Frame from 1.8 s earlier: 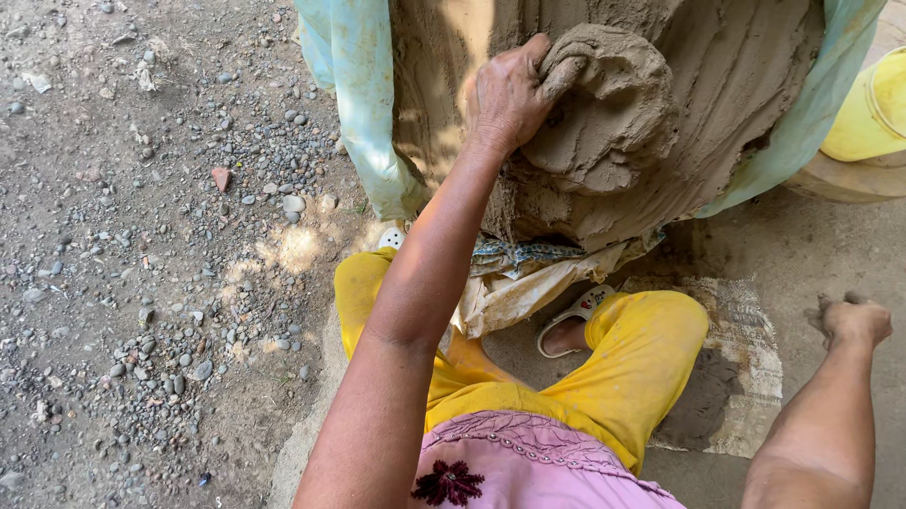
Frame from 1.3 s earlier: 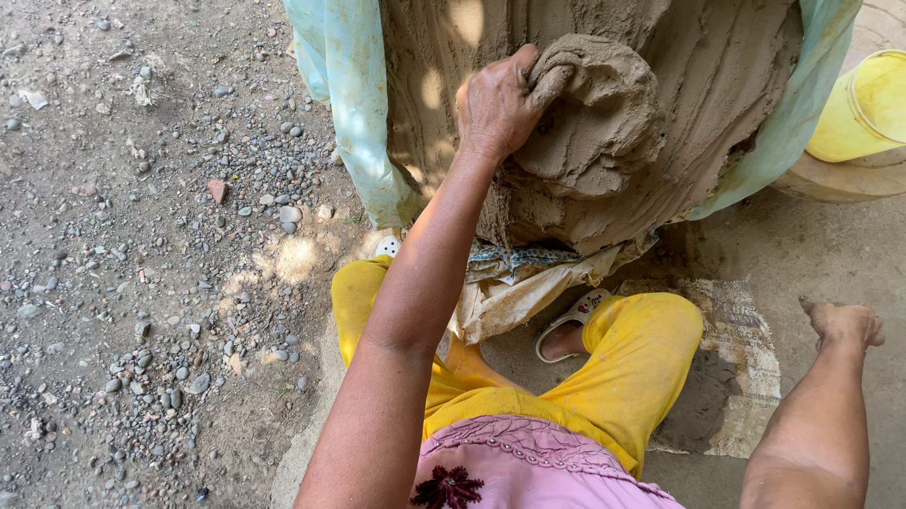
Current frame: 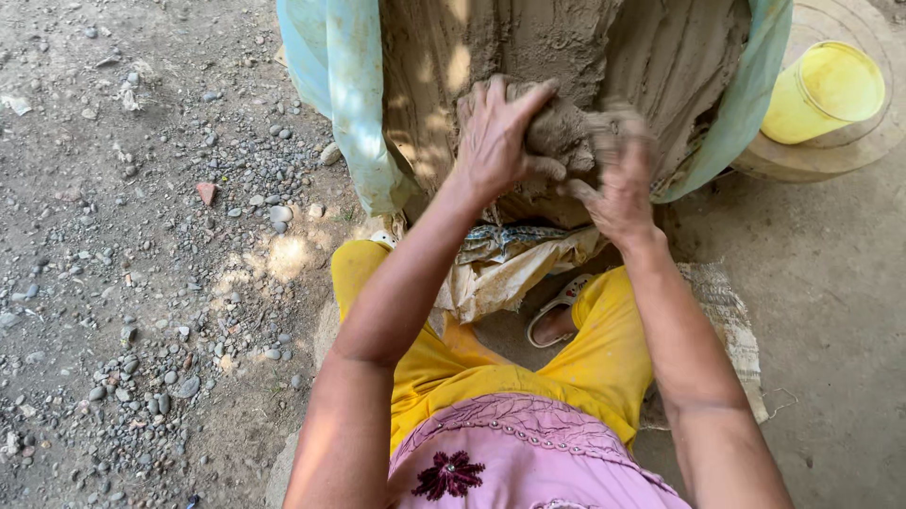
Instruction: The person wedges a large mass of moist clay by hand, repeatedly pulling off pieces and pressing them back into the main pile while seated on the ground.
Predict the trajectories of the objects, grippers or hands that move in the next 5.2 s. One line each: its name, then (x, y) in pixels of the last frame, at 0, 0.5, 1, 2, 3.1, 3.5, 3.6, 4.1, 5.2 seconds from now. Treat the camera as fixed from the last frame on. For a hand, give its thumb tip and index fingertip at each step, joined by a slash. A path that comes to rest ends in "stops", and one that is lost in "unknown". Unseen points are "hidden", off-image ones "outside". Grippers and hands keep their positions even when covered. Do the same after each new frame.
lump of moist brown clay: (555, 136) (568, 104) (561, 116) (571, 80) (533, 188) (570, 103) (569, 127) (565, 123) (547, 134)
left hand: (559, 179)/(554, 91) (518, 62)/(527, 59) (555, 144)/(536, 61) (548, 71)/(549, 23) (483, 189)/(490, 163) (577, 177)/(615, 142) (550, 222)/(591, 191) (548, 165)/(505, 71) (528, 202)/(479, 88)
right hand: (557, 179)/(600, 118) (608, 103)/(618, 72) (571, 141)/(612, 90) (613, 67)/(616, 34) (561, 244)/(583, 226) (596, 171)/(610, 144) (616, 180)/(624, 170) (550, 188)/(629, 93) (525, 205)/(596, 137)

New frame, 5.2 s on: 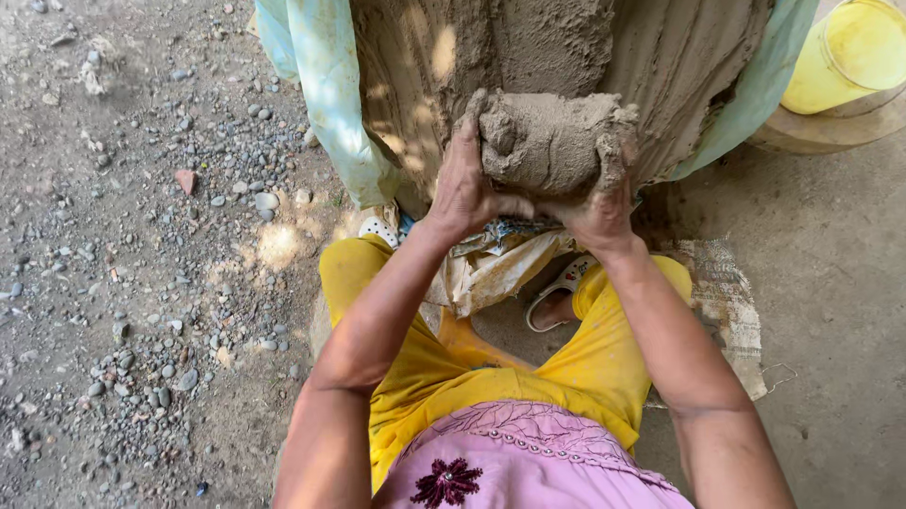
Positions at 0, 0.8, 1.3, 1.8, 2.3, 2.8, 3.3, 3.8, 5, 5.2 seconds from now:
lump of moist brown clay: (552, 143) (559, 57) (559, 124) (568, 53) (555, 130) (567, 59) (558, 140) (574, 75) (585, 54) (567, 146)
left hand: (532, 216)/(476, 93) (501, 98)/(488, 15) (534, 157)/(516, 78) (513, 58)/outside (551, 192)/(515, 75) (505, 58)/(508, 9) (546, 209)/(509, 95) (523, 59)/(535, 26) (513, 43)/outside (525, 135)/(531, 105)
right hand: (528, 214)/(607, 149) (590, 111)/(650, 24) (539, 149)/(621, 96) (611, 52)/outside (541, 173)/(620, 121) (618, 59)/(658, 9) (552, 202)/(619, 146) (587, 75)/(629, 33) (634, 50)/(672, 13) (603, 144)/(610, 115)

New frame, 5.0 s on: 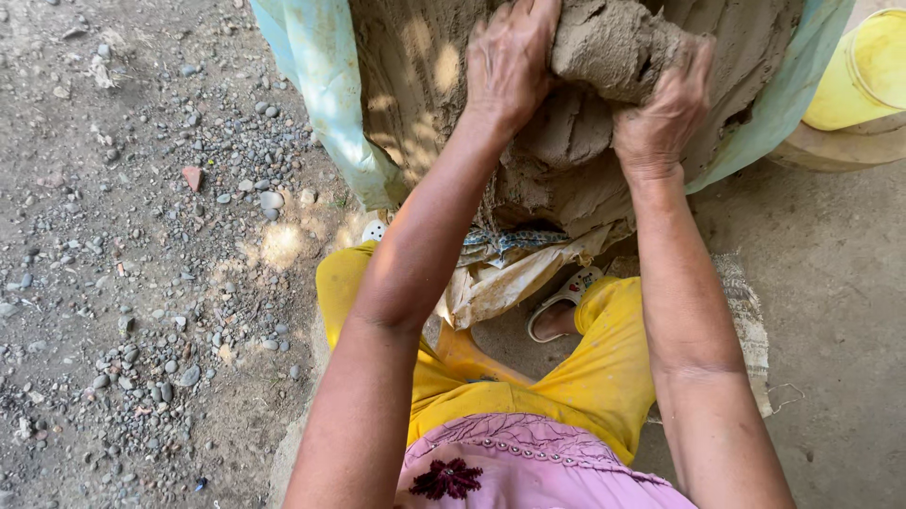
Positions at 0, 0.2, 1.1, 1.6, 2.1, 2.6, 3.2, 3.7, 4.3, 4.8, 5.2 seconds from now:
lump of moist brown clay: (597, 71) (573, 170) (569, 129) (565, 138) (554, 174) (590, 133) (570, 142) (555, 133) (572, 123) (565, 129) (564, 121)
left hand: (520, 54)/(539, 3) (529, 156)/(536, 128) (539, 109)/(537, 76) (539, 142)/(532, 107) (508, 194)/(473, 149) (562, 123)/(541, 71) (575, 110)/(544, 66) (561, 213)/(516, 97) (540, 107)/(509, 71) (511, 149)/(496, 107) (491, 140)/(494, 100)
right hand: (650, 68)/(694, 32) (613, 166)/(621, 140) (624, 142)/(640, 91) (601, 127)/(620, 101) (609, 231)/(677, 142) (644, 138)/(645, 101) (536, 219)/(616, 143) (568, 113)/(610, 101) (589, 152)/(645, 101) (658, 119)/(643, 94) (639, 130)/(638, 132)

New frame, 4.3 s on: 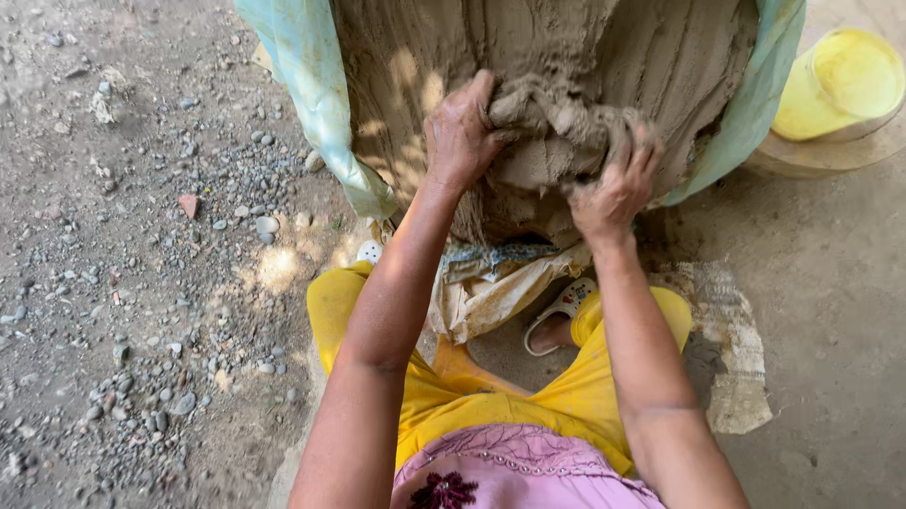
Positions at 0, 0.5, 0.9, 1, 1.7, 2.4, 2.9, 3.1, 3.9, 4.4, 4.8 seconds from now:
lump of moist brown clay: (555, 134) (549, 141) (548, 134) (547, 184) (539, 129) (556, 177) (560, 105) (554, 122) (561, 116) (555, 165) (554, 125)
left hand: (524, 122)/(493, 90) (499, 162)/(483, 122) (480, 155)/(481, 117) (484, 194)/(473, 167) (539, 210)/(547, 151) (527, 216)/(537, 158) (499, 117)/(504, 42) (544, 181)/(508, 68) (512, 101)/(520, 72) (513, 190)/(536, 107) (506, 95)/(524, 79)
right hand: (572, 161)/(621, 110) (637, 128)/(620, 106) (620, 139)/(618, 141) (597, 175)/(611, 177) (551, 216)/(550, 193) (542, 244)/(602, 172) (557, 118)/(594, 81) (544, 190)/(599, 107) (595, 107)/(595, 83) (545, 224)/(608, 139) (596, 124)/(591, 99)

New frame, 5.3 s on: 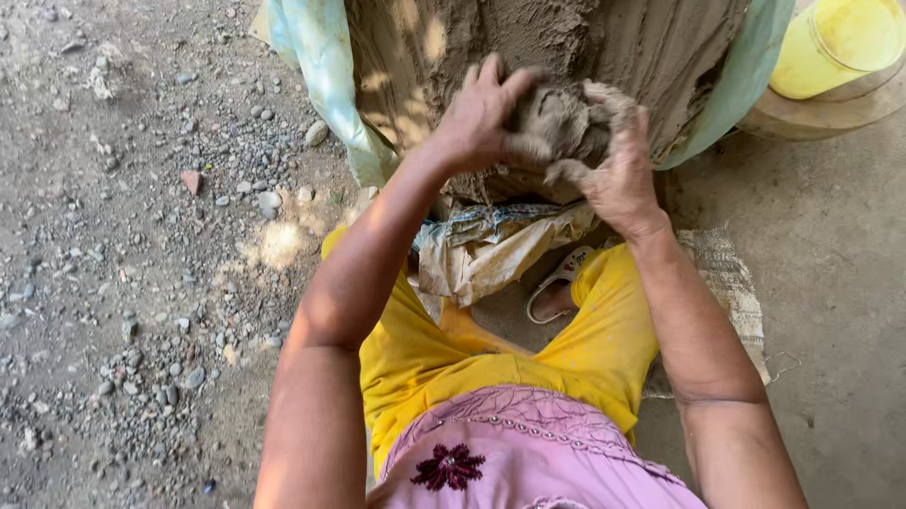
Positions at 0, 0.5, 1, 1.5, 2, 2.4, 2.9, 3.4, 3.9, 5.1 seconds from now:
lump of moist brown clay: (558, 124) (549, 114) (544, 92) (534, 103) (532, 104) (526, 112) (546, 105) (547, 100) (557, 97) (557, 97)
left hand: (514, 143)/(529, 51) (523, 86)/(528, 74) (562, 178)/(489, 79) (504, 135)/(469, 89) (476, 123)/(468, 81) (483, 138)/(466, 113) (527, 118)/(523, 44) (526, 72)/(501, 43) (528, 71)/(506, 43) (522, 64)/(499, 36)
right hand: (543, 176)/(577, 107) (589, 97)/(576, 75) (595, 76)/(590, 89) (571, 70)/(580, 81) (586, 77)/(584, 68) (589, 100)/(591, 83) (578, 119)/(590, 93) (527, 167)/(619, 110) (614, 106)/(627, 90) (609, 121)/(667, 88)

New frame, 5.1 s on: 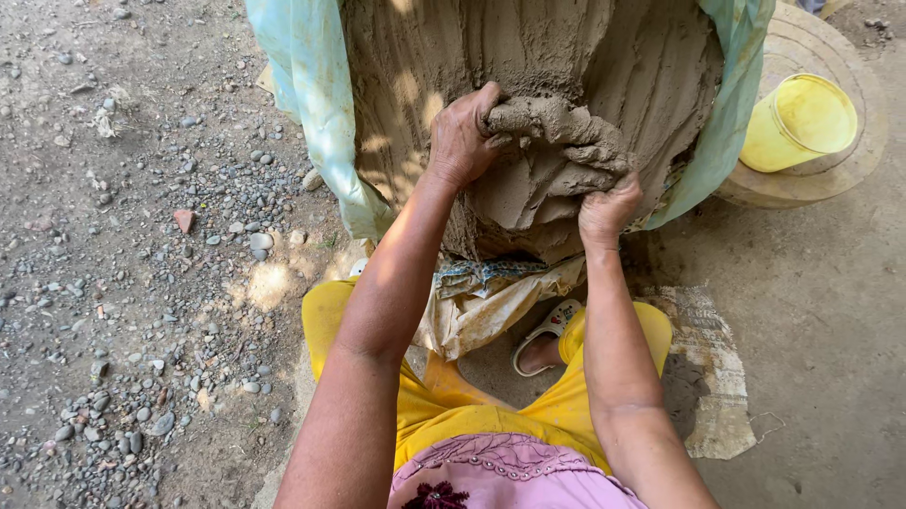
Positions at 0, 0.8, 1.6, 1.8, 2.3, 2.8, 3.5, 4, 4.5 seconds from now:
lump of moist brown clay: (549, 153) (552, 152) (543, 150) (546, 154) (546, 156) (549, 158) (541, 139) (530, 211) (557, 274)
left hand: (517, 124)/(496, 99) (521, 134)/(504, 103) (519, 127)/(495, 100) (515, 130)/(496, 101) (520, 132)/(501, 100) (525, 130)/(500, 108) (521, 132)/(501, 106) (506, 228)/(504, 202) (553, 300)/(578, 235)
right hand: (597, 174)/(650, 147) (548, 236)/(555, 203) (544, 209)/(568, 192) (575, 251)/(587, 231) (836, 201)/(843, 187) (630, 167)/(632, 147) (561, 124)/(570, 105) (569, 260)/(595, 159) (551, 333)/(572, 273)

